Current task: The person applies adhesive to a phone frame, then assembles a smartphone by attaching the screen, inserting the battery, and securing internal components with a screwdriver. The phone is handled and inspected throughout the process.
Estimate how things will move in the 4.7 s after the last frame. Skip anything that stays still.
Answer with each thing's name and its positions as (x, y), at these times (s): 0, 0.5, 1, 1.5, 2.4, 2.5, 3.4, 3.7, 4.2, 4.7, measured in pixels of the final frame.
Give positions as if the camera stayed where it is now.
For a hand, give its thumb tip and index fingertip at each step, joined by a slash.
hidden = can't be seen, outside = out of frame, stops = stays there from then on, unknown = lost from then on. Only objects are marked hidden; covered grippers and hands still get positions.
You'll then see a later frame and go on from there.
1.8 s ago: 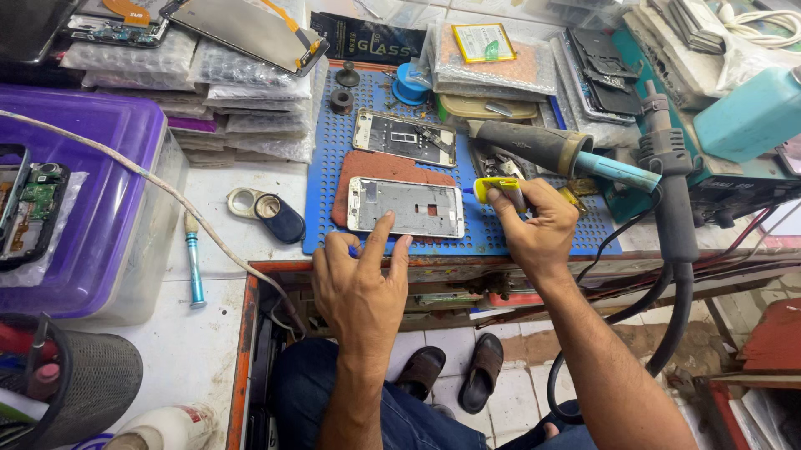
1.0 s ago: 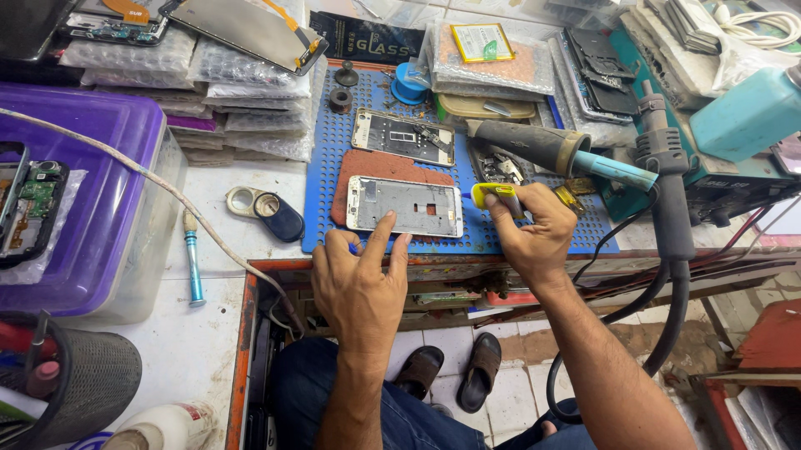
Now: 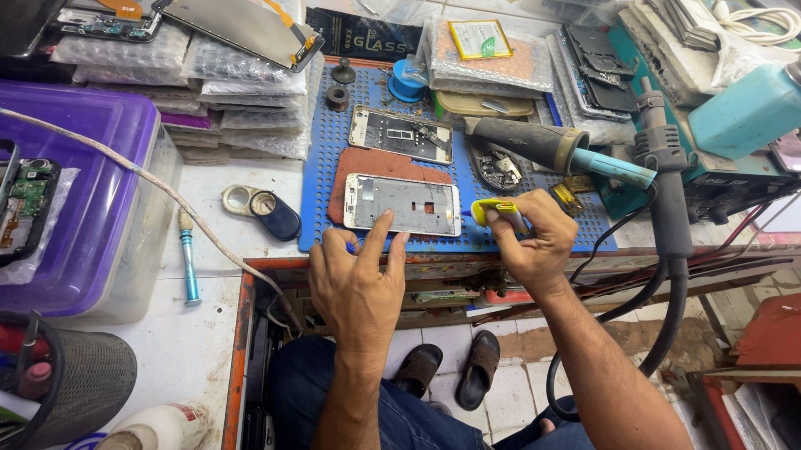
yellow glue tube: (496, 212) (497, 220) (497, 227) (495, 225) (497, 205) (498, 206) (493, 188) (494, 190) (501, 203) (387, 208)
left hand: (406, 239)/(389, 214) (406, 240)/(389, 214) (407, 239)/(390, 214) (408, 240)/(389, 215) (408, 237)/(334, 199) (406, 238)/(324, 205) (407, 242)/(334, 206) (402, 241)/(332, 204) (369, 245)/(329, 217) (359, 239)/(334, 218)
right hand: (494, 211)/(496, 201) (495, 218)/(497, 210) (494, 222)/(495, 218) (493, 222)/(493, 217) (495, 204)/(496, 200) (495, 204)/(496, 201) (489, 188)/(491, 181) (491, 189)/(493, 182) (498, 204)/(500, 200) (383, 213)/(385, 200)

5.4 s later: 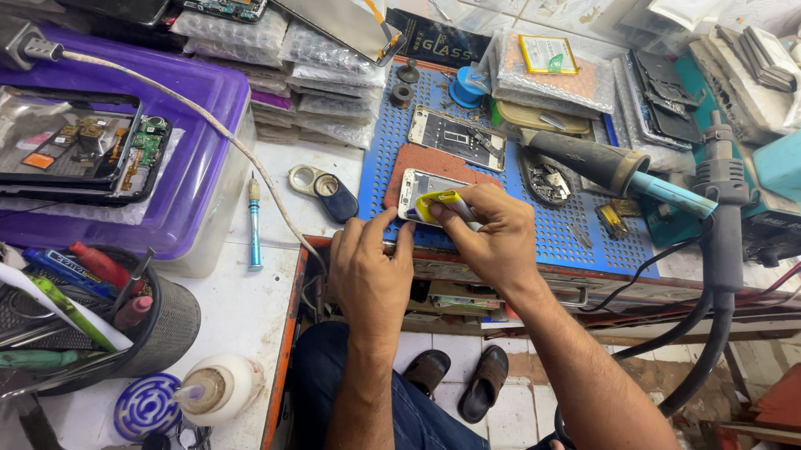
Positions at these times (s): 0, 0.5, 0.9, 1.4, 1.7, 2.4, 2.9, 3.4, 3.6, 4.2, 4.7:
yellow glue tube: (441, 205) (438, 200) (439, 206) (440, 211) (448, 213) (465, 219) (478, 222) (492, 226) (497, 227) (514, 230) (526, 233)
right hand: (436, 210)/(441, 198) (439, 206)/(442, 195) (437, 211)/(442, 199) (440, 217)/(441, 206) (447, 219)/(448, 206) (465, 221)/(466, 210) (476, 225)/(476, 214) (490, 228)/(490, 217) (495, 229)/(496, 215) (508, 231)/(512, 218) (520, 234)/(524, 224)

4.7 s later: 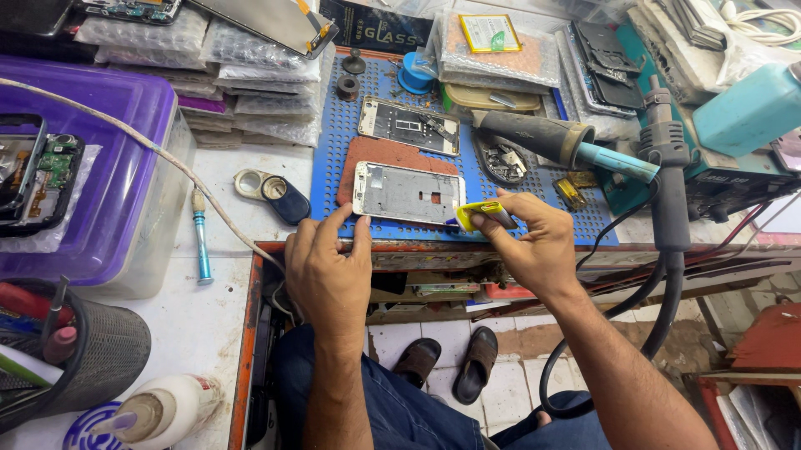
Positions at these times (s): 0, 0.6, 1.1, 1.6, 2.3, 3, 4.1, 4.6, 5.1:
yellow glue tube: (482, 215) (495, 218) (502, 218) (542, 301) (527, 339) (398, 180) (396, 173) (396, 166) (397, 159)
left hand: (364, 222)/(349, 208) (365, 220)/(348, 208) (365, 222)/(348, 209) (321, 289)/(305, 235) (447, 323)/(459, 305) (419, 305)/(417, 302) stops
right hand: (476, 217)/(479, 206) (493, 221)/(497, 207) (496, 221)/(500, 205) (537, 309)/(541, 293) (526, 346)/(518, 330) (396, 188)/(395, 177) (393, 180)/(394, 169) (393, 174)/(394, 161) (394, 164)/(396, 153)

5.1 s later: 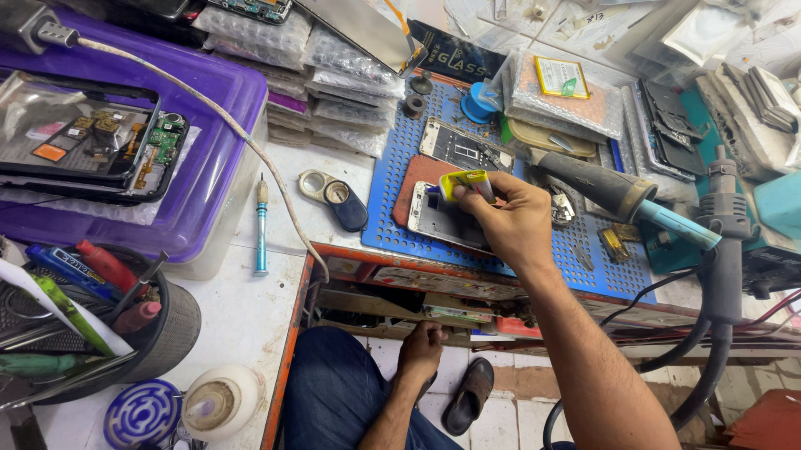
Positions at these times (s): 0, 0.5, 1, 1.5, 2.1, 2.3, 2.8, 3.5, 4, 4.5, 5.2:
yellow glue tube: (463, 186) (460, 185) (459, 181) (458, 180) (554, 357) (553, 363) (550, 366) (544, 371) hidden hidden hidden
small blue glue cap: hidden hidden hidden hidden (493, 352) (505, 370) (504, 373) (515, 374) hidden hidden hidden
left hand: (438, 330)/(437, 327) (439, 330)/(437, 327) (439, 329)/(436, 325) (439, 330)/(436, 328) (485, 356)/(492, 343) (496, 369)/(508, 359) (497, 373)/(507, 363) (513, 379)/(504, 369) (487, 375)/(456, 296) (483, 359)/(474, 309) (474, 346)/(467, 306)
right hand: (460, 191)/(462, 179) (456, 189)/(458, 178) (455, 186)/(456, 174) (456, 184)/(459, 172) (559, 362)/(546, 348) (561, 365)/(544, 351) (557, 367)/(538, 356) (543, 374)/(537, 357) outside/(416, 430) (401, 365)/(399, 297) (385, 35)/outside

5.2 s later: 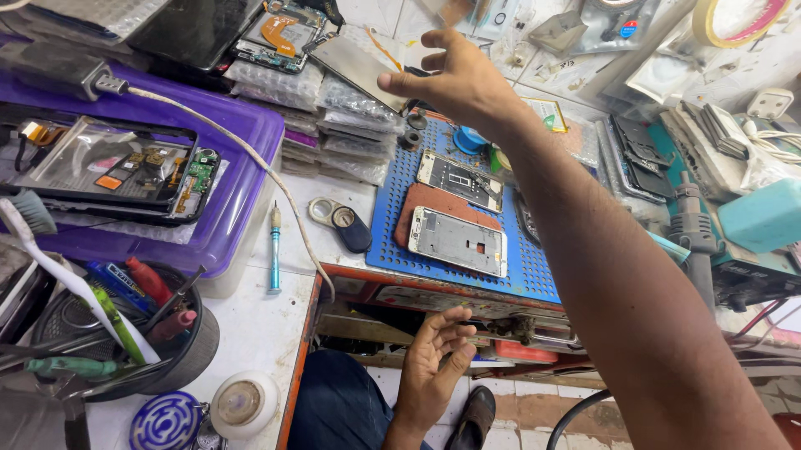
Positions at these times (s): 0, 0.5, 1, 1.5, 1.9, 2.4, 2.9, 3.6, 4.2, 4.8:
phone screen with orange flex cable: (360, 69) (362, 72) (445, 320) (432, 337) (438, 334) (442, 332) (446, 332) (474, 397) (487, 382) (480, 370)
left hand: (471, 348)/(463, 313) (459, 343)/(451, 310) (478, 402)/(429, 306) (426, 369)/(425, 290) (432, 361)/(433, 296) (441, 351)/(438, 299) (445, 348)/(441, 300) (383, 345)/(442, 306) (501, 339)/(496, 333) (487, 331)/(483, 323)
right hand: (383, 85)/(430, 39) (385, 117)/(424, 55) (466, 373)/(507, 279) (513, 397)/(496, 321) (492, 370)/(473, 354) (491, 370)/(480, 356) (493, 367)/(483, 355) (530, 390)/(520, 373) (515, 349)/(507, 334) (510, 335)/(500, 332)

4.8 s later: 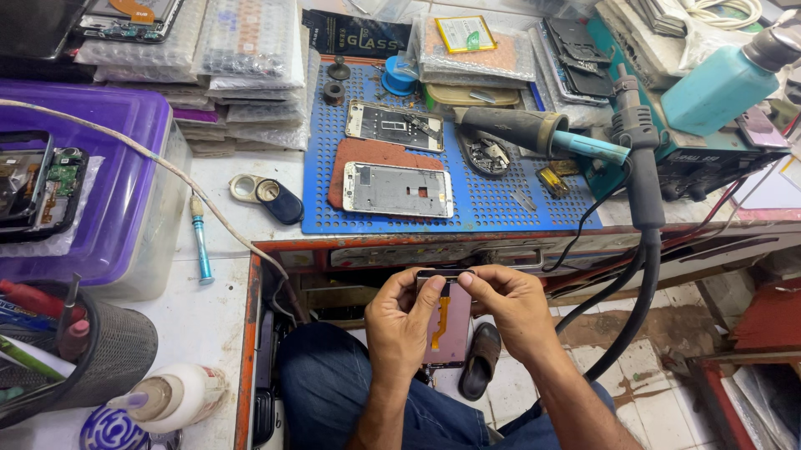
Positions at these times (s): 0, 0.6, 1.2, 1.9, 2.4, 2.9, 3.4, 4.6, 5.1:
phone screen with orange flex cable: (443, 320) (445, 328) (440, 326) (440, 328) (443, 329) (484, 407) (427, 422) (441, 435) (403, 397)
left hand: (439, 281)/(435, 273) (444, 284)/(446, 284) (438, 284)/(437, 281) (437, 287)/(436, 282) (442, 286)/(440, 281) (475, 374)/(476, 361) (421, 384)/(423, 373) (440, 388)/(439, 380) (388, 353)/(386, 341)
right hand: (469, 279)/(460, 278) (465, 288)/(457, 282) (453, 317)/(450, 287) (442, 316)/(444, 297) (450, 316)/(451, 295) (281, 401)/(274, 384) (246, 412)/(248, 387) (258, 373)/(264, 350) (495, 343)/(445, 324)

